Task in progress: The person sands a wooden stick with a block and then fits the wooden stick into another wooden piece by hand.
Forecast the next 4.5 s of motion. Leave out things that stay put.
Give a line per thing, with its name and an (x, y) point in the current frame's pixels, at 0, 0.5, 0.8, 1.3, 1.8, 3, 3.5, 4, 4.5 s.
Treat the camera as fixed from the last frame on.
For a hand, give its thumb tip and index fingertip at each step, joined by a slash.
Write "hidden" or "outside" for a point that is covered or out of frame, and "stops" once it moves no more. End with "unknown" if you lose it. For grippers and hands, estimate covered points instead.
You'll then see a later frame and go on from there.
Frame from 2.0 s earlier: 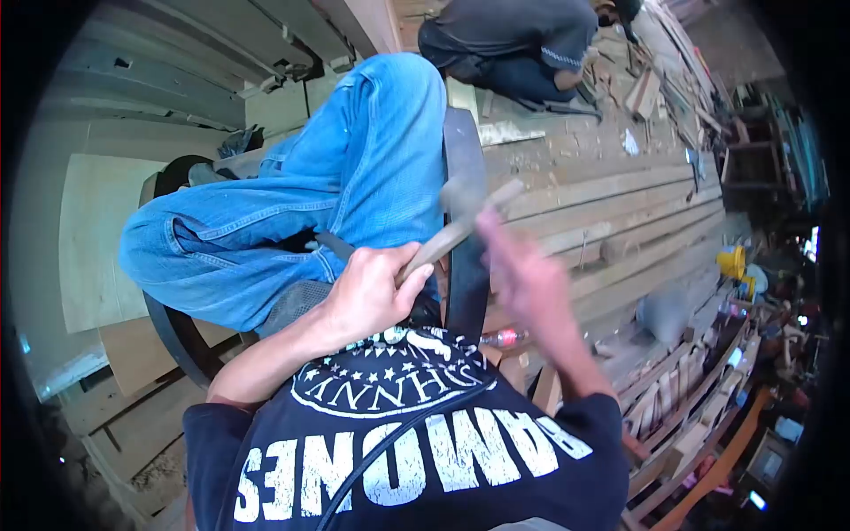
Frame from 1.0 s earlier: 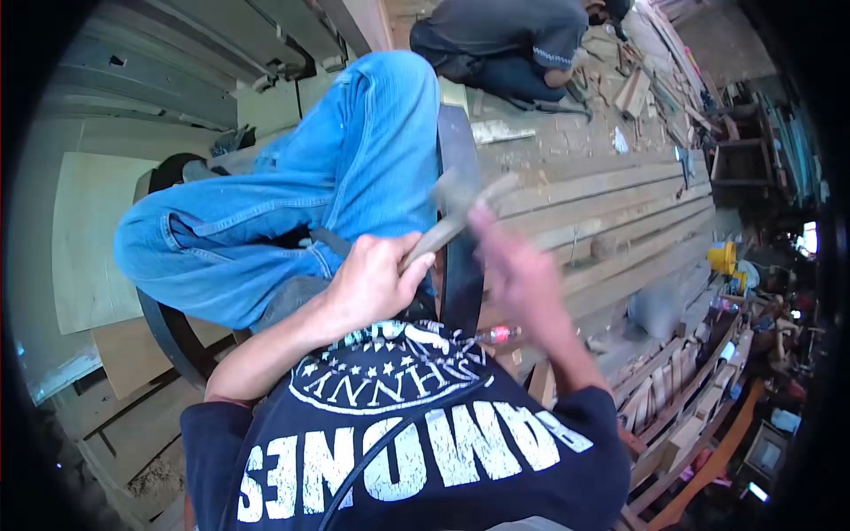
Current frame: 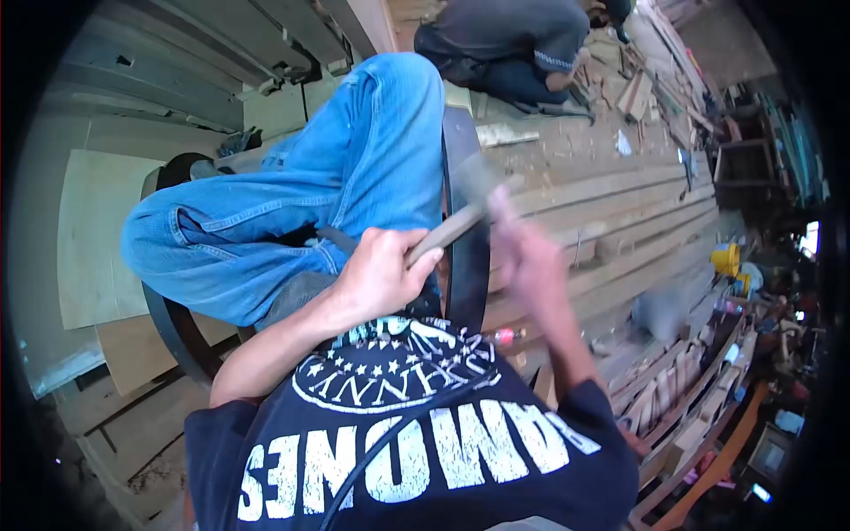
rounded wooden stick: (449, 231) (447, 233) (451, 230) (436, 238) (460, 210) (460, 225) (461, 228) stops
flat wooden sanding block: (505, 219) (524, 212) (497, 228) (550, 207) (511, 251) (504, 231) (529, 219) (542, 208) (533, 210)
left hand: (442, 248)/(437, 239) (441, 254)/(439, 240) (441, 253)/(439, 240) (417, 256)/(414, 237) (441, 202)/(454, 164) (440, 248)/(432, 259) (445, 247)/(438, 250) (445, 252)/(438, 252) (449, 256)/(437, 257)
right hand: (493, 243)/(495, 197) (513, 228)/(511, 187) (489, 238)/(485, 198) (520, 209)/(530, 185) (490, 272)/(496, 254) (499, 251)/(497, 204) (526, 242)/(521, 191) (532, 228)/(533, 181) (527, 228)/(529, 180)

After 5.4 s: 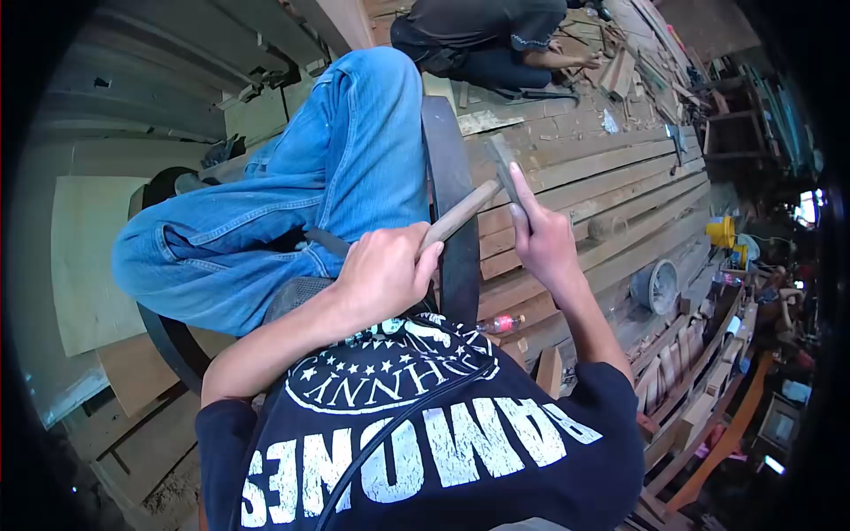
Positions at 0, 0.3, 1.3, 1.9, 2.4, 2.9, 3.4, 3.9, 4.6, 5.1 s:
flat wooden sanding block: (519, 196) (520, 200) (494, 236) (524, 203) (523, 198) (479, 241) (470, 250) (471, 249) (568, 195) (539, 218)
left hand: (435, 246)/(422, 246) (432, 256)/(422, 275) (439, 266)/(416, 267) (439, 258)/(416, 268) (440, 256)/(417, 261) (437, 262)/(410, 269) (439, 260)/(413, 266) (444, 254)/(419, 264) (427, 259)/(401, 261) (439, 271)/(416, 253)
right hand: (518, 210)/(514, 167) (514, 215)/(520, 169) (503, 237)/(494, 186) (521, 233)/(509, 183) (528, 211)/(520, 163) (494, 250)/(474, 204) (476, 271)/(453, 228) (486, 248)/(475, 201) (569, 204)/(565, 168) (536, 210)/(550, 177)

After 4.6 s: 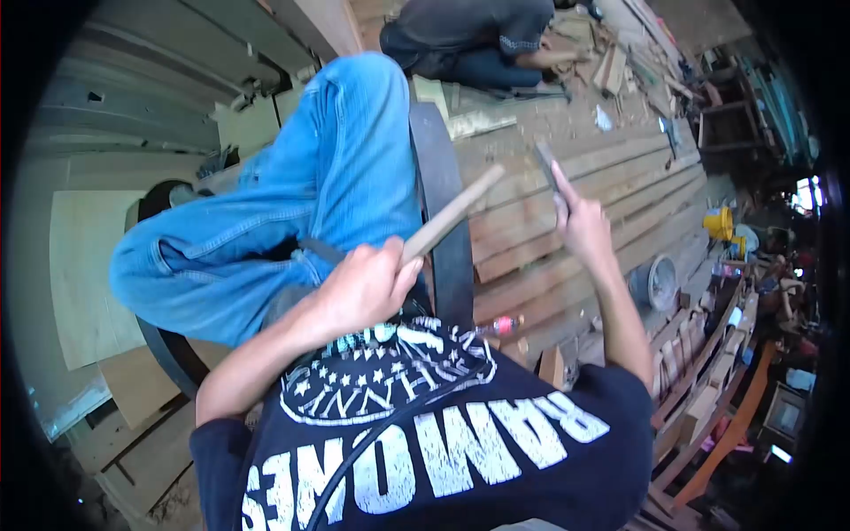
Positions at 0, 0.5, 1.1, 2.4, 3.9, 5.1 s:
rounded wooden stick: (436, 228) (450, 238) (446, 226) (440, 228) (447, 227) (436, 227)
flat wooden sanding block: (560, 194) (532, 219) (498, 213) (509, 204) (519, 189) (471, 236)
left hand: (419, 265)/(393, 268) (431, 276)/(408, 259) (433, 263)/(415, 268) (432, 236)/(430, 270) (440, 240)/(428, 271) (429, 245)/(424, 270)
right hand: (562, 203)/(557, 167) (528, 211)/(542, 176) (494, 204)/(514, 168) (502, 221)/(501, 175) (505, 217)/(493, 170) (471, 255)/(461, 209)

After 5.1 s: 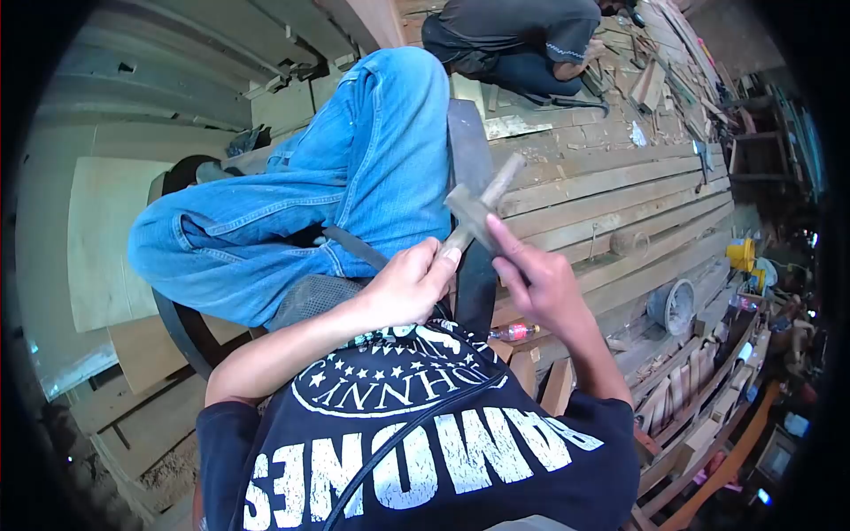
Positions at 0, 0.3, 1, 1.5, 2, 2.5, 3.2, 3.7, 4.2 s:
rounded wooden stick: (465, 231) (461, 225) (459, 223) (458, 227) (449, 238) (375, 163) (239, 85) stops
flat wooden sanding block: (499, 244) (485, 248) (508, 219) (495, 230) (529, 197) (528, 161) (290, 150) (284, 183) (284, 179)
left hand: (456, 248)/(448, 273) (449, 243)/(441, 266) (450, 230)/(442, 257) (450, 244)/(426, 256) (447, 254)/(424, 258) (350, 219)/(342, 209) (249, 135)/(233, 135) (247, 135)/(233, 144) (246, 134)/(234, 146)
right hand: (497, 263)/(492, 217) (486, 270)/(477, 226) (518, 221)/(510, 175) (491, 252)/(472, 209) (506, 231)/(492, 184) (517, 149)/(532, 103) (272, 168)/(287, 141) (288, 211)/(287, 157) (296, 215)/(285, 160)

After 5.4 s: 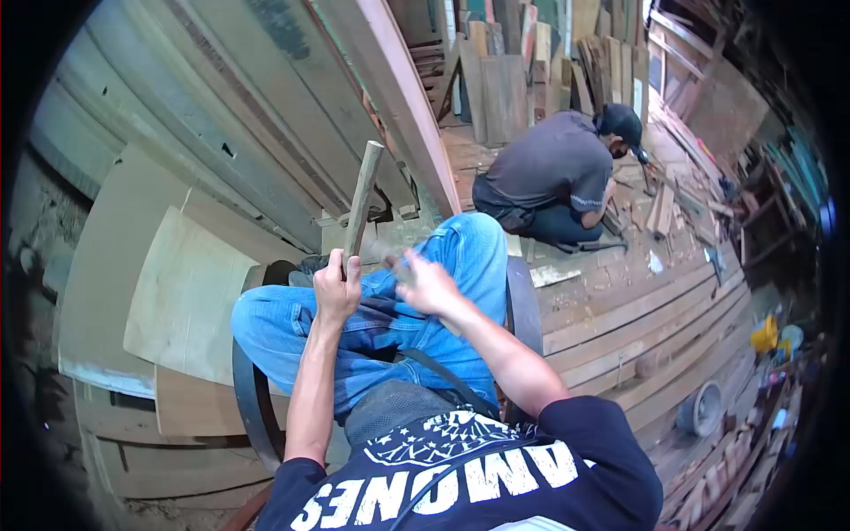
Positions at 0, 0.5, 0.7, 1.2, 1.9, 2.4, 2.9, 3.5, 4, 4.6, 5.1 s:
rounded wooden stick: (359, 215) (355, 214) (347, 192) (338, 185) (308, 194) (322, 192) stops
flat wooden sanding block: (405, 272) (420, 221) (412, 250) (383, 272) (379, 255) (384, 258) (389, 252) stops
left hand: (358, 255)/(351, 259) (356, 253)/(349, 258) (352, 231)/(348, 241) (372, 225)/(369, 235) (346, 214)/(356, 227) (363, 218)/(349, 239) (367, 223)/(350, 238) (375, 230)/(352, 240) stops
right hand: (402, 287)/(408, 245) (404, 217)/(437, 192) (397, 254)/(414, 229) (373, 288)/(376, 267) (373, 288)/(374, 292) (370, 291)/(375, 298) (376, 285)/(379, 289) stops

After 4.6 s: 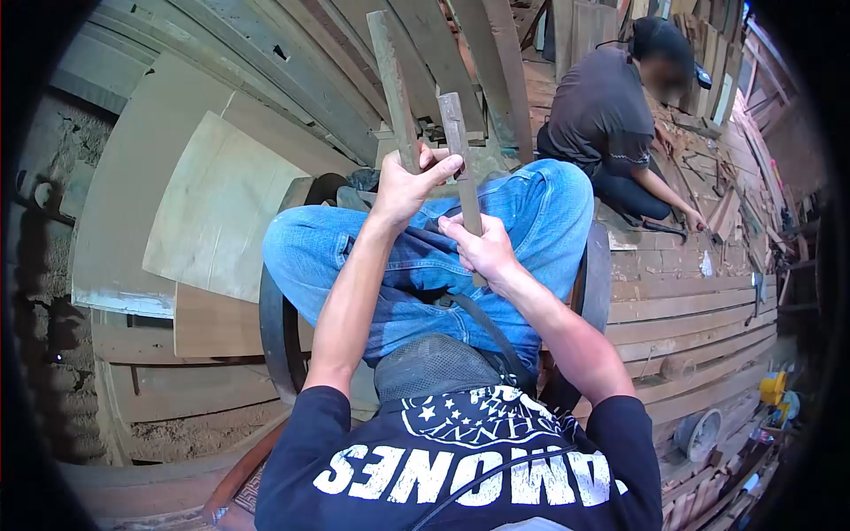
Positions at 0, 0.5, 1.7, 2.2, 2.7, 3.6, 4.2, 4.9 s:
rounded wooden stick: (396, 100) (399, 99) (356, 109) (350, 112) (389, 113) (389, 112) (414, 110) (397, 112)
flat wooden sanding block: (466, 186) (468, 184) (457, 184) (458, 191) (467, 210) (468, 212) (475, 220) (481, 222)
left hand: (456, 159)/(424, 168) (454, 158)/(426, 167) (442, 152)/(408, 172) (444, 158)/(407, 174) (459, 174)/(422, 184) (462, 172)/(423, 181) stops
right hand: (441, 222)/(445, 231) (443, 220)/(446, 227) (439, 226)/(446, 238) (436, 231)/(442, 243) (439, 224)/(442, 234) (441, 222)/(446, 233) (455, 208)/(457, 222) (459, 210)/(464, 201)

